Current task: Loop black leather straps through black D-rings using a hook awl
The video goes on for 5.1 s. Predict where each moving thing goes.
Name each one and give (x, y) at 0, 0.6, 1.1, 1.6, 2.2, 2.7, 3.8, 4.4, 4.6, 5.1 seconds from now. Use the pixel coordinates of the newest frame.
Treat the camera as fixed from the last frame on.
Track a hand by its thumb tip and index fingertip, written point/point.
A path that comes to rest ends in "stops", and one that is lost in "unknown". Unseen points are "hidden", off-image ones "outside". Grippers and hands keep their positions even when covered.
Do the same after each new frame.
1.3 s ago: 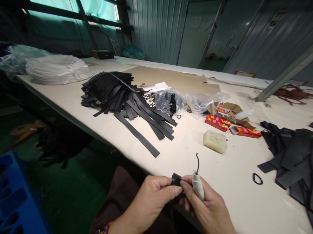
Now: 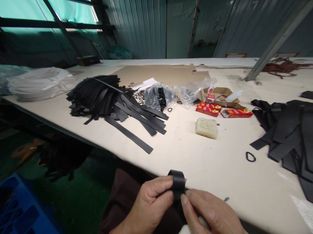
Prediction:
hook awl with white wrapped handle: (187, 229) (208, 233) outside (181, 232) (191, 185) (188, 192) (182, 205) (183, 207) (178, 204) (191, 201)
black leather strap: (178, 182) (179, 186) (176, 184) (172, 181) (165, 178) (162, 184) (161, 188) (163, 187) (163, 185) (165, 187)
left hand: (177, 193)/(188, 183) (179, 198)/(194, 187) (182, 195)/(190, 190) (174, 188)/(182, 181) (169, 188)/(175, 175) (166, 191)/(174, 178) (166, 199)/(178, 200) (163, 201)/(171, 198) (162, 205)/(172, 201) (167, 201)/(176, 205)
right hand: (197, 199)/(181, 204) (204, 211)/(188, 211) (193, 208)/(181, 207) (193, 212)/(175, 203) (172, 189)/(172, 190) (169, 191)/(170, 192) (169, 198)/(176, 213) (176, 201)/(168, 199) (179, 200)/(175, 206) (178, 198)/(177, 204)

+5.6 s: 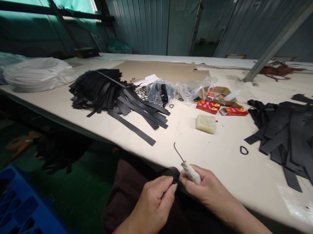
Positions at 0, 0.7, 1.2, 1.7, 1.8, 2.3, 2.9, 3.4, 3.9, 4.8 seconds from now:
hook awl with white wrapped handle: (191, 172) (189, 175) (188, 172) (192, 180) (194, 174) (191, 171) (187, 173) (187, 173) (186, 170) (191, 172)
black leather strap: (173, 174) (174, 174) (174, 174) (175, 174) (177, 177) (176, 183) (178, 188) (179, 188) (178, 187) (174, 180)
left hand: (175, 186)/(179, 196) (175, 185)/(179, 196) (175, 183)/(178, 197) (178, 176)/(189, 180) (179, 179)/(191, 183) (180, 179)/(187, 195) (181, 185)/(190, 201) (182, 184)/(192, 201) (181, 181)/(190, 199) (177, 177)/(186, 184)
right hand: (183, 181)/(186, 185) (185, 182)/(188, 186) (182, 179)/(188, 185) (185, 181)/(183, 186) (183, 178)/(184, 183) (180, 178)/(184, 186) (180, 186)/(181, 184) (179, 188)/(180, 184) (178, 184)/(180, 182) (177, 174)/(181, 180)

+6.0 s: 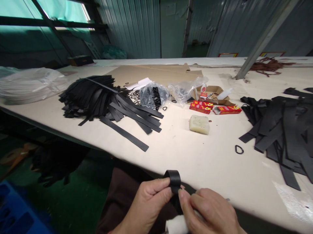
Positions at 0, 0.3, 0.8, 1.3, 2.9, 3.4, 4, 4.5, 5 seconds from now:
hook awl with white wrapped handle: (177, 225) (178, 222) (179, 219) (188, 180) hidden (228, 113) (219, 113) (227, 131) (224, 139)
black leather strap: (174, 180) (175, 178) (173, 177) (169, 173) hidden hidden (170, 136) (175, 142) (178, 145)
left hand: (178, 186)/(186, 186) (178, 186)/(186, 186) (174, 186)/(184, 182) (172, 180)/(179, 170) unknown
right hand: (186, 198)/(177, 199) (189, 201)/(180, 197) (187, 193)/(177, 190) (174, 180)/(175, 182) unknown

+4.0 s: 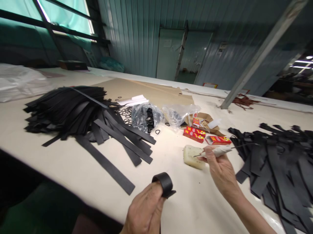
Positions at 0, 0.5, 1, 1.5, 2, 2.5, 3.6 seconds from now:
hook awl with white wrapped handle: (216, 152) (243, 203) (241, 215) (221, 214) (214, 214) (224, 232) outside
black leather strap: (164, 184) (172, 198) (178, 210) (171, 222) outside outside outside
left hand: (160, 200)/(167, 188) (161, 222)/(176, 207) outside/(183, 219) (174, 231)/outside outside outside outside
right hand: (207, 147)/(204, 150) (243, 191)/(221, 195) (237, 202)/(218, 207) (216, 202)/(204, 210) (202, 203)/(192, 221) outside outside

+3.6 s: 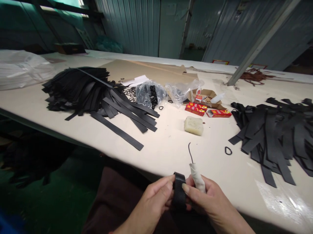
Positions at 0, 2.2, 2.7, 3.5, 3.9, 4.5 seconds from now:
hook awl with white wrapped handle: (198, 178) (248, 136) (161, 130) (166, 123) (224, 134) (226, 153)
black leather strap: hidden hidden hidden (142, 119) (178, 157) (173, 156)
right hand: (181, 181)/(187, 192) (248, 127)/(241, 130) (155, 134)/(158, 138) (164, 129)/(164, 132) (216, 139)/(214, 146) (231, 157)/(222, 149)

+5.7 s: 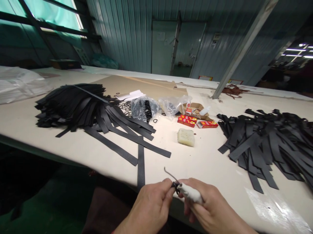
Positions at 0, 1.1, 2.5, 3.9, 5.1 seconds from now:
hook awl with white wrapped handle: (190, 192) outside (176, 182) (171, 197) (169, 200)
black leather strap: (172, 189) (150, 199) (155, 177) (155, 178) (156, 175)
black D-ring: (177, 187) (155, 224) (154, 218) (152, 216) hidden
left hand: (173, 189)/(177, 199) (151, 204)/(159, 196) (160, 201)/(166, 194) (158, 200)/(164, 188) (161, 192)/(169, 199)
right hand: (189, 200)/(177, 195) outside (164, 182)/(167, 192) (161, 198)/(165, 208) (167, 199)/(159, 195)

